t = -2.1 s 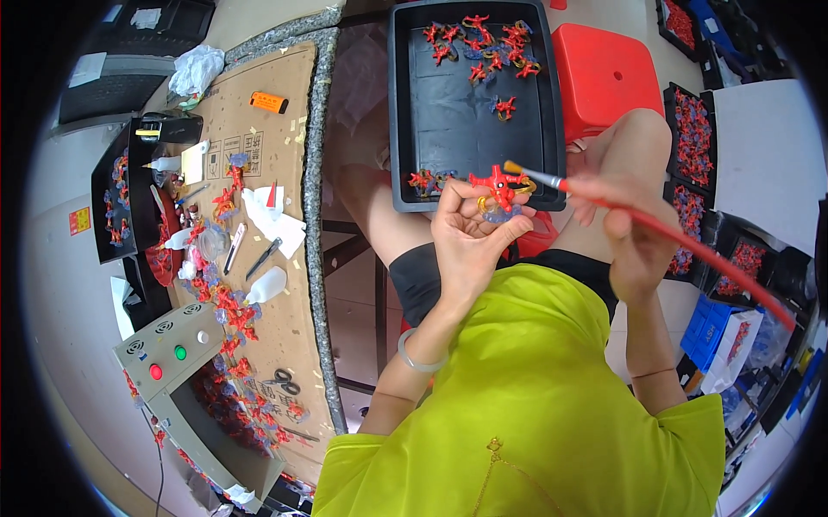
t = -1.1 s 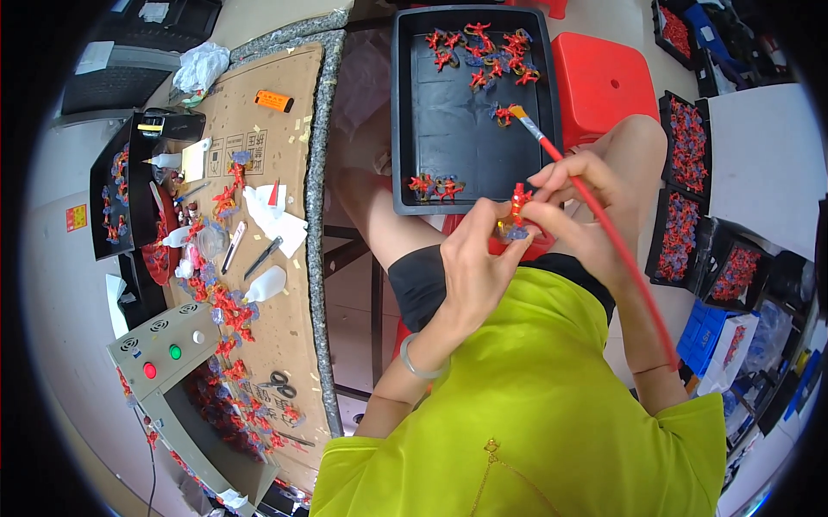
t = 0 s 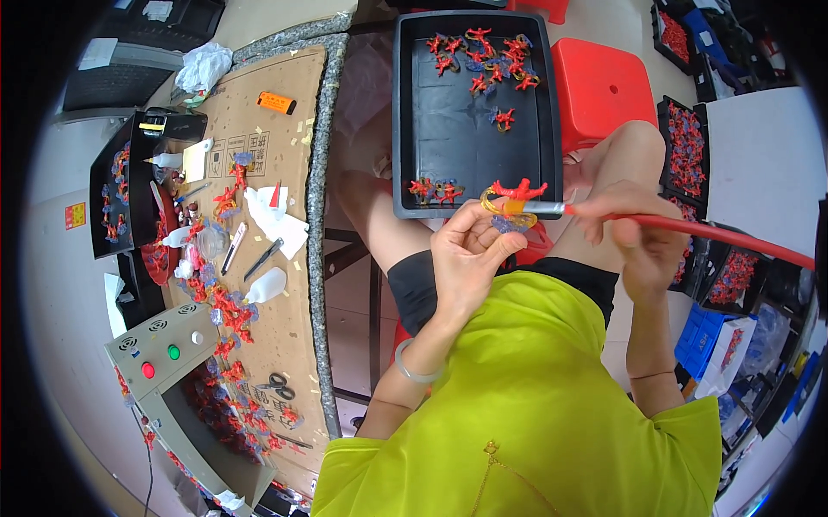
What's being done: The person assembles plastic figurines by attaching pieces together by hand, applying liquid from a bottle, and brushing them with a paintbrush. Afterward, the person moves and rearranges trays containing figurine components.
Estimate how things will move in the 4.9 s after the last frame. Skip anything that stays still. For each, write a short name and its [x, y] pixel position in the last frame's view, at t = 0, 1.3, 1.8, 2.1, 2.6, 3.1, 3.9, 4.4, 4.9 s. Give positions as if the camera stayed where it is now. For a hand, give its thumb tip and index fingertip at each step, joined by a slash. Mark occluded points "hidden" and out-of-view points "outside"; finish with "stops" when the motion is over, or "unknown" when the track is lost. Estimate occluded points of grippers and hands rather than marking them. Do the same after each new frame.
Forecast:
red-handled paintbrush: [660, 222] [609, 212] [623, 206] [672, 223] [643, 207] [626, 214] [558, 117] [593, 186] [611, 222]
red figurine with blue base: [514, 204] [525, 223] [520, 212] [523, 208] [530, 203] [546, 211] [525, 101] stops
red figurine with blue base: [449, 193] [449, 193] [449, 193] [449, 193] [449, 193] [449, 193] [455, 188] [476, 155] [523, 202]
left hand: [524, 237]/[510, 208] [540, 251]/[517, 215] [530, 241]/[508, 207] [530, 240]/[513, 206] [526, 236]/[508, 202] [530, 242]/[526, 214] [448, 181]/[452, 165] [474, 169]/[466, 162] [540, 218]/[534, 199]
right hand: [623, 226]/[590, 200] [538, 188]/[550, 185] [561, 168]/[552, 160] [645, 233]/[598, 200] [597, 209]/[568, 209] [548, 187]/[579, 184] [532, 94]/[544, 101] [551, 148]/[570, 151] [544, 187]/[580, 186]

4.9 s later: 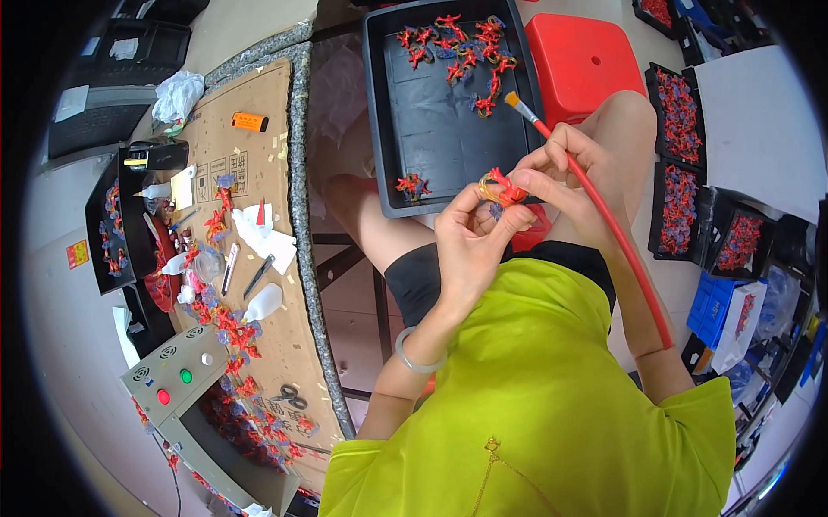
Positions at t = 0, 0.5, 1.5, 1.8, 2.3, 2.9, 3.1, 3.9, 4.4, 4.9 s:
red-handled paintbrush: [599, 204] [610, 201] [616, 211] [619, 189] [620, 187] [532, 94] [558, 87] [586, 207] [652, 174] [593, 212]
red figurine with blue base: [502, 193] [507, 204] [518, 191] [532, 209] [533, 209] [502, 82] [499, 73] hidden hidden hidden
red figurine with blue base: [409, 185] [409, 185] [409, 185] [409, 185] [409, 185] [419, 174] [428, 176] [503, 196] [495, 195] [490, 196]
left hand: [523, 208]/[515, 188] [524, 220]/[522, 203] [523, 223]/[511, 182] [537, 239]/[498, 184] [532, 239]/[497, 185] [419, 177]/[419, 159] [419, 185]/[421, 170] [514, 210]/[504, 161] [516, 217]/[477, 153] [536, 225]/[466, 188]
right hand: [523, 174]/[562, 169] [521, 175]/[562, 166] [543, 175]/[585, 177] [535, 176]/[577, 168] [537, 175]/[578, 166] [503, 70]/[525, 79] [515, 47]/[534, 62] [532, 179]/[554, 175] [571, 172]/[551, 173] [517, 183]/[539, 179]

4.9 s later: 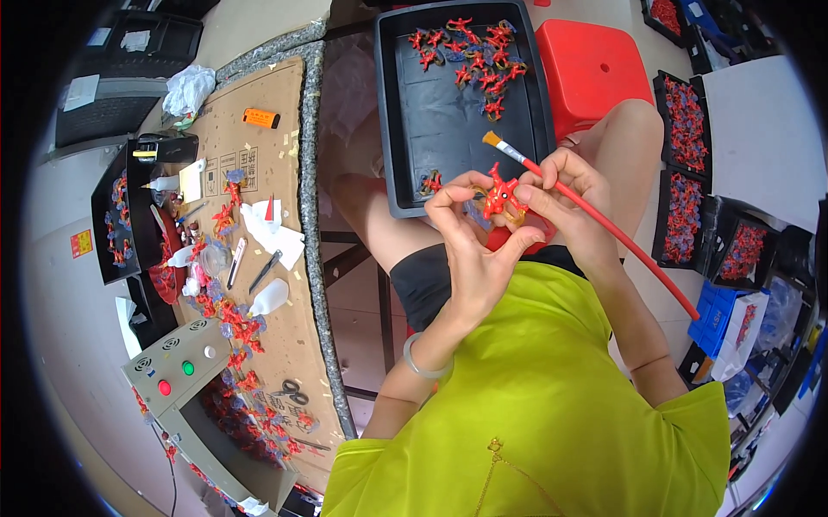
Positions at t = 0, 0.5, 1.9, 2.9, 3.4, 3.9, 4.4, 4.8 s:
red-handled paintbrush: [598, 217] [601, 191] [682, 176] [622, 201] [604, 185] [566, 101] [579, 196] [600, 192]
red figurine with blue base: [498, 199] [513, 204] [510, 194] [515, 204] [506, 187] [510, 44] stops
red figurine with blue base: [431, 182] [431, 182] [431, 182] [431, 182] [431, 182] [434, 184] [503, 196] [506, 197]
left hand: [541, 229]/[474, 190] [504, 222]/[495, 205] [503, 213]/[514, 189] [484, 216]/[524, 198] [490, 205]/[506, 189] [426, 182]/[429, 169] [476, 176]/[515, 191] [495, 214]/[510, 191]
right hand: [524, 187]/[546, 184] [533, 175]/[554, 170] [586, 181]/[580, 177] [540, 178]/[571, 176] [524, 162]/[549, 157] [538, 62]/[548, 68] [518, 176]/[538, 174] [550, 142]/[533, 129]

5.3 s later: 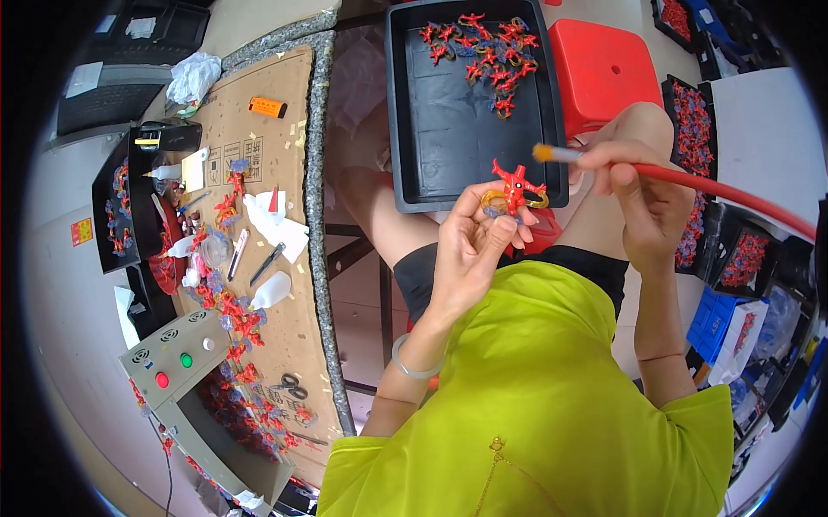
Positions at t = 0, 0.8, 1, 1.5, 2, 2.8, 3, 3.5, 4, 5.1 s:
red-handled paintbrush: [673, 177] [624, 183] [612, 208] [611, 207] [644, 184] [676, 219] [683, 203] [689, 179] [701, 175] [637, 204]
red figurine with blue base: [515, 191] [541, 204] [529, 211] [530, 216] [517, 211] [523, 217] [521, 210] [534, 213] [525, 209] [553, 217]
left hand: [516, 215]/[514, 186] [540, 235]/[522, 199] [534, 230]/[511, 194] [523, 227]/[522, 188] [530, 237]/[515, 193] [531, 237]/[512, 193] [527, 238]/[508, 193] [529, 240]/[514, 204] [521, 238]/[500, 195] [533, 226]/[514, 181]
right hand: [611, 168]/[593, 164] [547, 166]/[542, 153] [534, 180]/[539, 166] [555, 183]/[570, 176] [600, 163]/[589, 136] [587, 214]/[586, 214] [590, 208]/[586, 204] [596, 178]/[590, 179] [601, 184]/[592, 185] [550, 191]/[572, 184]

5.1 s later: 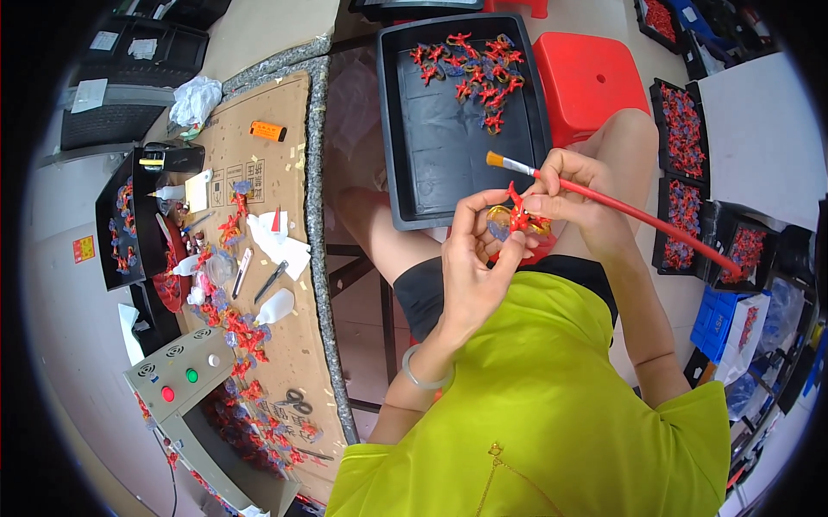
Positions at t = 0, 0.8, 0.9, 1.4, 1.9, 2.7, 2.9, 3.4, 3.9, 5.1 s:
red-handled paintbrush: [617, 206] [597, 183] [575, 185] [587, 115] [602, 150] [600, 153] [596, 155] [562, 179] [561, 222] [655, 247]
red figurine with blue base: [516, 217] [497, 222] [513, 203] [328, 255] [328, 255] [328, 255] [328, 255] hidden hidden hidden
left hand: [521, 235]/[500, 194] [503, 237]/[493, 207] [496, 233]/[482, 204] [278, 320]/[399, 214] [286, 393]/[354, 362] [241, 387]/[257, 396] [263, 388]/[276, 404] [419, 195]/[401, 180] [392, 175]/[388, 165] [373, 171]/[353, 165]
right hand: [533, 200]/[554, 192] [517, 189]/[535, 185] [520, 174]/[532, 175] [535, 80]/[540, 78] [556, 117]/[560, 114] [554, 119]/[557, 116] [547, 122]/[550, 118] [552, 147]/[558, 142] [555, 194]/[563, 177] [658, 255]/[665, 250]

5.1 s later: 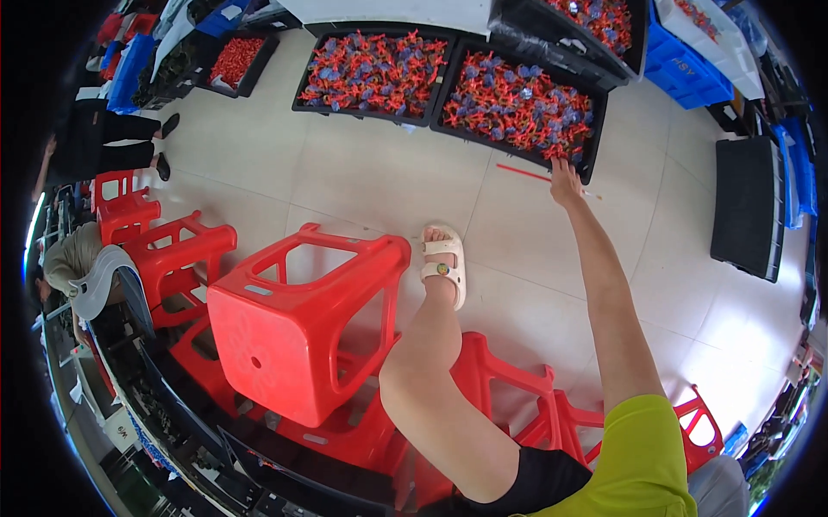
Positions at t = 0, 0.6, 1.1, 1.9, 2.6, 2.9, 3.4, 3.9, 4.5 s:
red-handled paintbrush: [546, 180] [544, 235] [573, 259] [555, 315] [595, 333] [618, 348] [616, 352] [620, 347] [571, 493]
black tray heaped with red and blue figurines: [520, 107] [525, 141] [521, 235] [527, 237] [553, 272] [563, 287] [543, 284] [540, 280] [372, 495]
left hand: [354, 494]/[349, 496] [357, 507]/[342, 508] outside/[352, 512] outside [509, 323]/[476, 310] [544, 301]/[520, 311] [537, 310]/[520, 314] [531, 319]/[513, 297] outside
right hand: [559, 178]/[555, 159] [549, 225]/[548, 215] [573, 274]/[570, 261] [543, 304]/[547, 314] [579, 331]/[586, 332] [601, 348]/[606, 345] [599, 346]/[605, 347] [605, 340]/[600, 337] [543, 500]/[529, 476]

